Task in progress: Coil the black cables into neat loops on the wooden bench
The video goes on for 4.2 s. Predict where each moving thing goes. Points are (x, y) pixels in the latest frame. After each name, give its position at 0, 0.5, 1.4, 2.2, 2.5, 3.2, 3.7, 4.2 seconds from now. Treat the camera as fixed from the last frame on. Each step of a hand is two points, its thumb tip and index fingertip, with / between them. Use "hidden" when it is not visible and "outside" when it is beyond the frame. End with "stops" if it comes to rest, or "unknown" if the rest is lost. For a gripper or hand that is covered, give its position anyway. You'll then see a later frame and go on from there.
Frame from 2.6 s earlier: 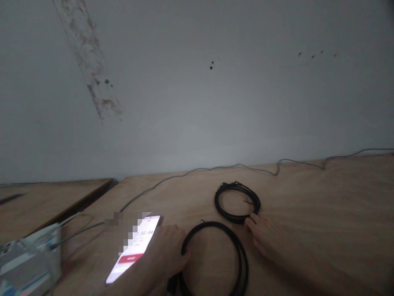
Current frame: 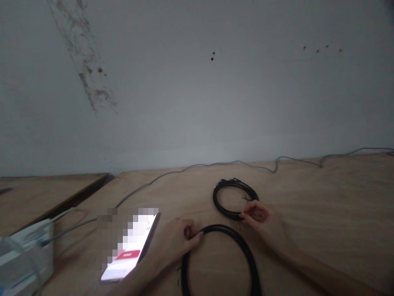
left hand: (201, 233)/(190, 242) (209, 236)/(196, 236) (204, 231)/(193, 241) stops
right hand: (241, 213)/(246, 214) (238, 214)/(240, 215) (240, 215)/(236, 216) (236, 220)/(233, 217) (235, 226)/(231, 227) (235, 222)/(235, 223) (238, 231)/(232, 227) (235, 229)/(234, 226)

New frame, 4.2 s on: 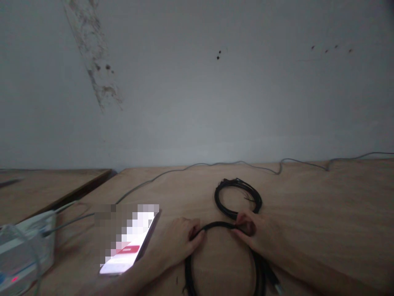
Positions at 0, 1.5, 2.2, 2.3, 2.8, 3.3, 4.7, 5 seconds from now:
right hand: (237, 230)/(236, 226) (242, 232)/(233, 231) (242, 229)/(233, 232) (242, 229)/(234, 233) (241, 236)/(232, 234) (239, 227)/(234, 226) (243, 226)/(234, 231) (241, 227)/(233, 227)

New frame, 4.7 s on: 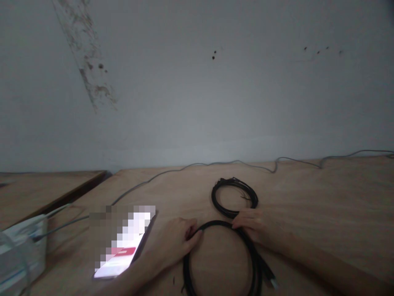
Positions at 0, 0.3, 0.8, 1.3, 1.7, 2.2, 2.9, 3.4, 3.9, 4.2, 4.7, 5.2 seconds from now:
large coiled black cable: (222, 261) (223, 261) (224, 263) (223, 262) (223, 262) (223, 261) (223, 260) (224, 263) (225, 266) (222, 268) (212, 265) (205, 254)
left hand: (201, 231)/(190, 240) (201, 231)/(190, 241) (202, 232)/(190, 241) (202, 232)/(190, 242) (202, 231)/(191, 241) (201, 231)/(190, 240) (200, 233)/(190, 240) (200, 234)/(191, 242) (200, 236)/(192, 243) (197, 241)/(187, 246) (179, 254)/(167, 265) (175, 265)/(165, 280)
right hand: (240, 225)/(231, 230) (238, 226)/(230, 226) (240, 230)/(231, 230) (241, 225)/(233, 221) (235, 222)/(240, 228) (236, 222)/(237, 227) (236, 220)/(233, 222) (236, 222)/(230, 225) (237, 233)/(246, 234) (244, 241)/(248, 240) unknown

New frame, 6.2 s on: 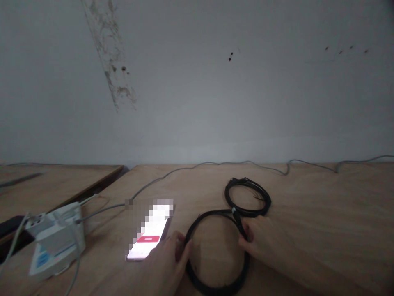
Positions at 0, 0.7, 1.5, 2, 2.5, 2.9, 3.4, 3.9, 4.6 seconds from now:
large coiled black cable: (217, 252) (227, 249) (227, 250) (227, 249) (228, 251) (223, 244) (223, 238) (224, 238) (248, 195)
left hand: (190, 242)/(185, 250) (194, 239)/(193, 237) (150, 234)/(140, 262) (166, 226)/(152, 258) (173, 221)/(157, 252) (171, 223)/(155, 251) (173, 223)/(157, 254) stops

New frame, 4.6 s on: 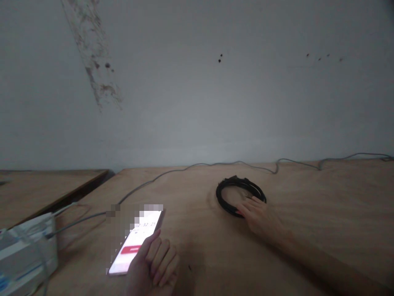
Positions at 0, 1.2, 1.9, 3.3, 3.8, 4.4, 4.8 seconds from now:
large coiled black cable: (240, 197) (235, 200) (235, 200) (224, 215) (225, 214) (225, 216) (224, 210)
left hand: (162, 232)/(143, 267) (162, 233)/(146, 269) (158, 233)/(182, 224) (198, 262)/(203, 236) (207, 267)/(208, 239) (209, 271)/(210, 240) (212, 272)/(212, 240)
right hand: (240, 211)/(236, 213) (235, 220)/(228, 213) (240, 214)/(232, 211) (250, 202)/(243, 200) (254, 203)/(248, 195) (249, 212)/(249, 206) (244, 200)/(251, 198)

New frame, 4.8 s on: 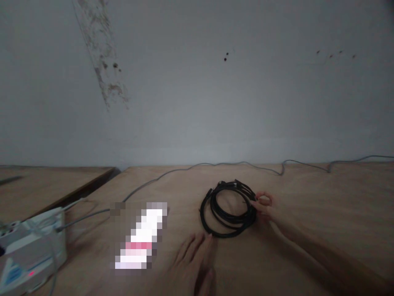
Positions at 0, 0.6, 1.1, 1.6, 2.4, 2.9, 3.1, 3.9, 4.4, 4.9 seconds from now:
large coiled black cable: (228, 210) (225, 214) (221, 217) (216, 222) (209, 245) (209, 245) (209, 245) (206, 245) (214, 248) (218, 259)
left hand: (215, 272)/(216, 240) (211, 267)/(208, 233) (205, 262)/(204, 231) (201, 253)/(196, 228) (193, 253)/(193, 236) (194, 254)/(194, 234) (196, 255)/(193, 233) (195, 253)/(187, 228) (191, 238)/(185, 230) (191, 239)/(187, 228)
right hand: (249, 201)/(256, 198) (247, 208)/(250, 204) (244, 214)/(249, 211) (241, 217)/(251, 216) (242, 228)/(232, 216) (246, 217)/(240, 214) (239, 231)/(235, 227) unknown

